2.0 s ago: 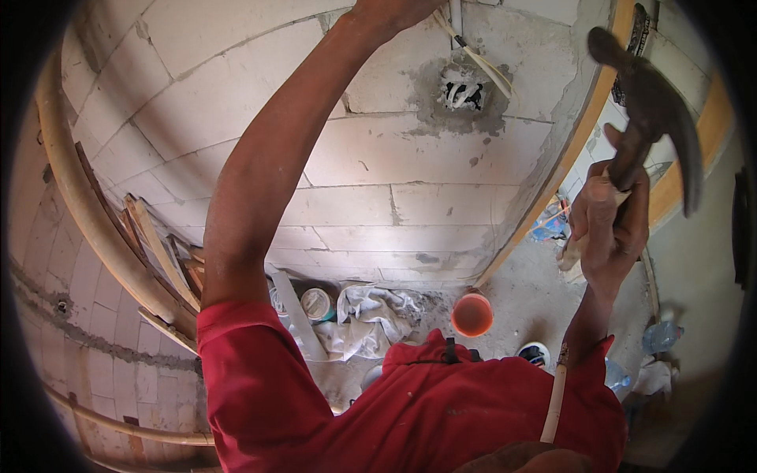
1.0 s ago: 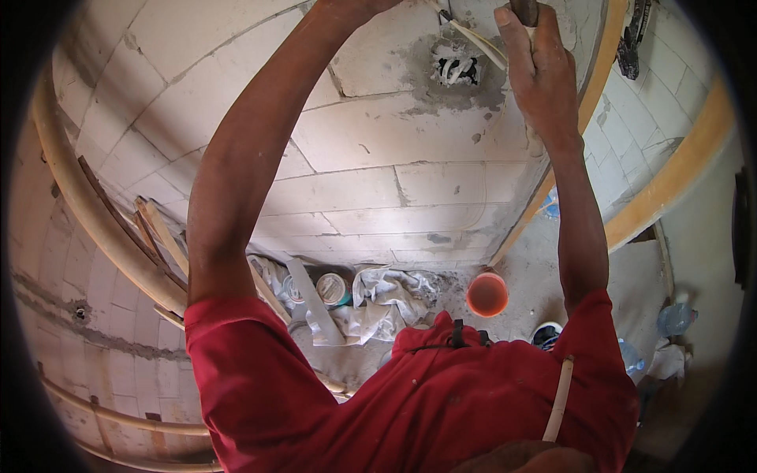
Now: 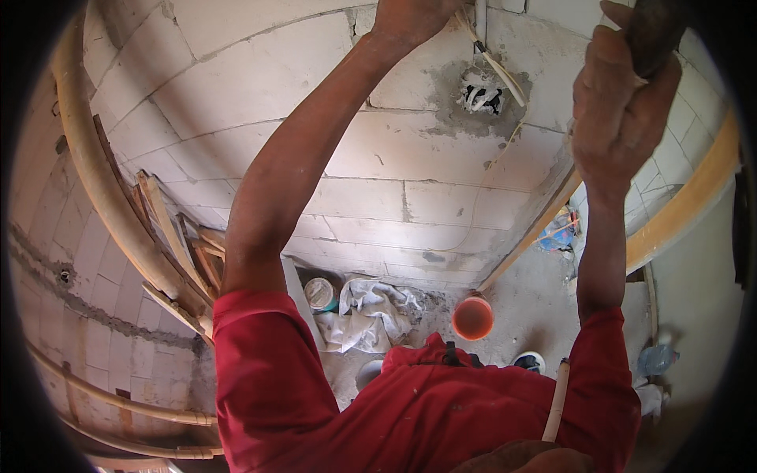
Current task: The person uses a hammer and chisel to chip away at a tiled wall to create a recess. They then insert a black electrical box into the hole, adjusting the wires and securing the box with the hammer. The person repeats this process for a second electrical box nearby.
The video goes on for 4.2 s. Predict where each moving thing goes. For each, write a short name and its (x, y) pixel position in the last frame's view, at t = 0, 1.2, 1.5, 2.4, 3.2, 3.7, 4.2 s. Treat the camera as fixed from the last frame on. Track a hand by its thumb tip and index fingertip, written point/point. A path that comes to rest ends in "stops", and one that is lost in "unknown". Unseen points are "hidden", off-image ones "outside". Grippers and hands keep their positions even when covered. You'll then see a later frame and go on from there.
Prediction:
claw hammer with wooden handle: (648, 41) (647, 83) (635, 93) (615, 114) (628, 76) (532, 142) (572, 46)
right hand: (651, 60)/(615, 25) (624, 88)/(613, 83) (615, 99)/(608, 88) (601, 126)/(582, 117) (613, 56)/(578, 42) (523, 18)/(536, 16) (557, 51)/(539, 65)

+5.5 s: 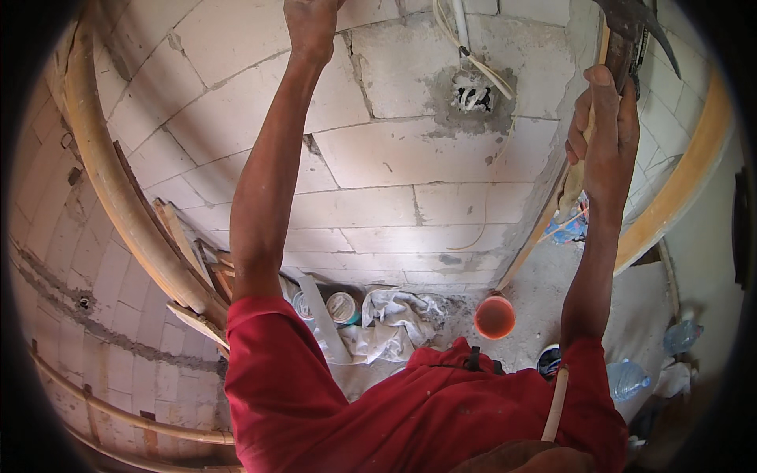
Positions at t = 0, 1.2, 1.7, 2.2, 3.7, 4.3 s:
claw hammer with wooden handle: (616, 61) (596, 54) (557, 27) (597, 60) (560, 121) (561, 353)
left hand: outside outside outside outside outside (490, 359)/(479, 363)
right hand: (600, 70)/(581, 77) (541, 25)/(534, 12) (536, 15)/(523, 29) (584, 64)/(564, 77) (539, 7)/(535, 29) (555, 356)/(549, 365)

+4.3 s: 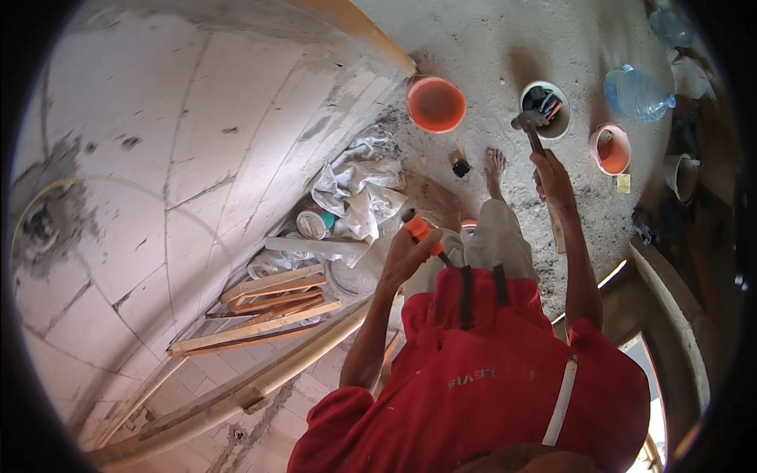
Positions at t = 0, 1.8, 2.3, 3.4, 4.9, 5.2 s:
claw hammer with wooden handle: (539, 154) (512, 227) stops
chisel with orange handle: (425, 235) (473, 152) stops
black electrical box: (460, 167) (474, 145) (405, 196) (371, 229) (364, 233) (362, 233)
thin yellow wire: (124, 183) (124, 183) (124, 183) (124, 183) (277, 163) (171, 182)
left hand: (440, 235)/(432, 241) (392, 202)/(395, 187) unknown
right hand: (535, 155)/(534, 167) (484, 171)/(472, 123) (419, 225)/(399, 168) (401, 282)/(388, 120) (390, 258)/(353, 199) (382, 267)/(360, 193)

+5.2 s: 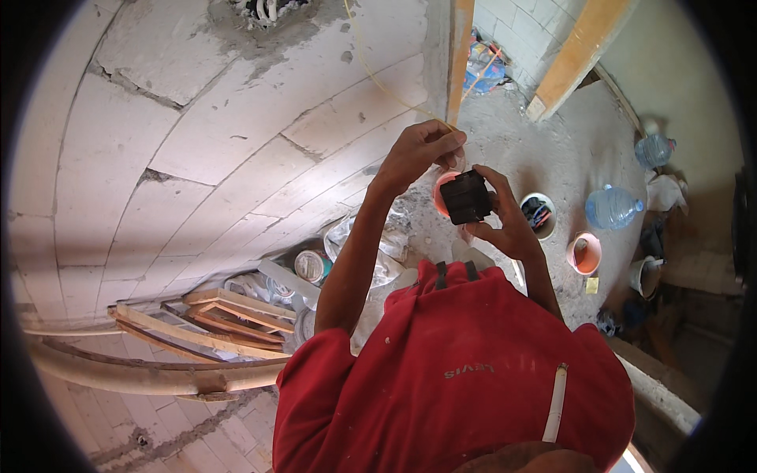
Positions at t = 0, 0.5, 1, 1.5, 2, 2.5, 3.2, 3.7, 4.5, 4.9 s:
black electrical box: (466, 197) (465, 174) (415, 115) (417, 125) (389, 89) (335, 21) (259, 58) (247, 43) (192, 42) (206, 29)
thin yellow wire: (396, 97) (385, 100) (360, 64) (354, 77) (405, 141) (148, 233) stops
white cables with black tape: outside outside outside outside outside outside (225, 2) (198, 4) (172, 13) (177, 5)
left hand: (462, 135)/(460, 145) (449, 139)/(456, 150) (384, 121)/(394, 102) (418, 149)/(405, 115) (378, 94)/(367, 76) (294, 26)/(306, 12) (200, 85)/(257, 44) (187, 63)/(239, 24) (138, 69)/(193, 31) (173, 65)/(189, 69)
right hand: (469, 227)/(479, 169) (497, 187)/(462, 157) (447, 120)/(427, 115) (430, 138)/(437, 131) (444, 196)/(437, 178) (445, 5)/(431, 3) (211, 28)/(232, 15) (197, 36)/(213, 17) (141, 29)/outside (205, 36)/outside

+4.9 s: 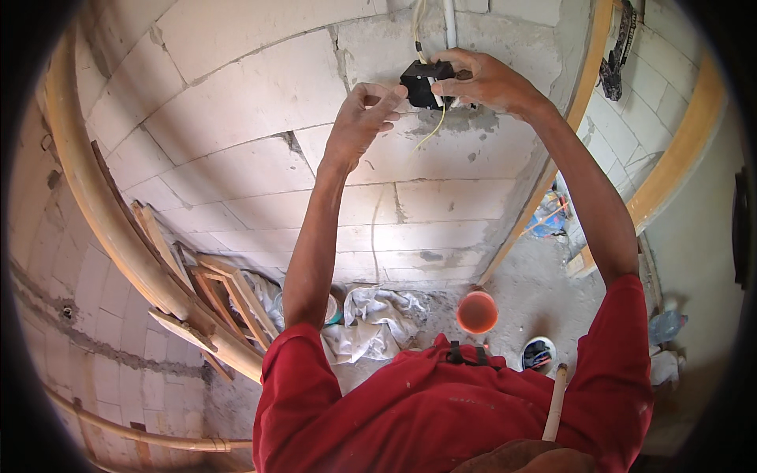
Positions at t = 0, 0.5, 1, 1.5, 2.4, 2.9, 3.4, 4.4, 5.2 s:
black electrical box: (427, 84) (408, 43) (420, 6) (424, 5) outside (422, 1) outside (421, 5) (426, 2)
thin yellow wire: (408, 160) (352, 164) (472, 161) (472, 161) (472, 161) (472, 161) (445, 155) (466, 149) (466, 149)
white cables with black tape: (421, 53) (421, 52) (442, 48) (465, 49) (427, 11) (427, 14) (408, 2) (443, 38) (443, 38)
left hand: (401, 89)/(391, 95) (430, 68)/(419, 69) (429, 65)/(422, 72) (408, 25)/outside (411, 18)/outside (412, 21)/outside (414, 22)/outside (406, 25)/outside (408, 23)/outside
right hand: (432, 91)/(433, 65) (419, 30)/(425, 24) outside (445, 14)/outside (443, 11)/(448, 0) (441, 8)/outside (423, 18)/(434, 21) (446, 10)/(451, 2) outside/(451, 4)

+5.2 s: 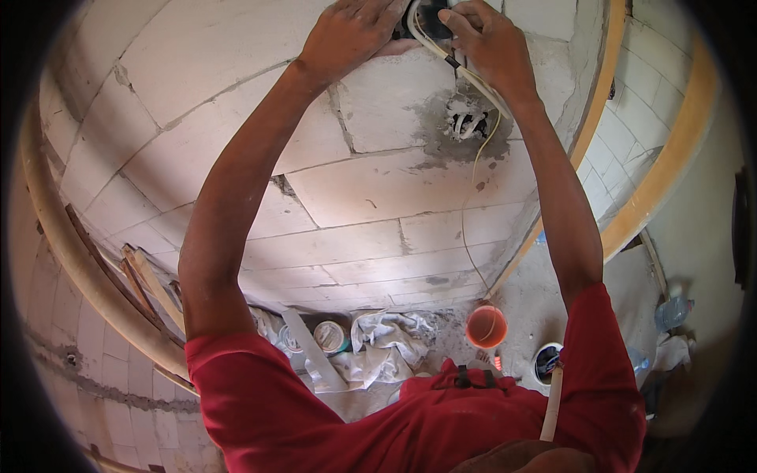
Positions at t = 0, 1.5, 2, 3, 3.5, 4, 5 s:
thin yellow wire: (472, 183) (472, 183) (472, 183) (472, 183) (509, 54) (470, 39) (373, 18)
white cables with black tape: (458, 67) (458, 67) (458, 67) (458, 67) (471, 50) (429, 39) (402, 27)
left hand: (402, 46)/outside (400, 47)/outside (390, 49)/outside (409, 45)/outside (409, 44)/outside (401, 48)/outside (402, 49)/(393, 8)
right hand: (446, 15)/(452, 20) (443, 11)/(446, 14) (464, 46)/(468, 33) (533, 114)/(528, 112) (501, 42)/(493, 52) (460, 22)/outside (437, 33)/(411, 0)

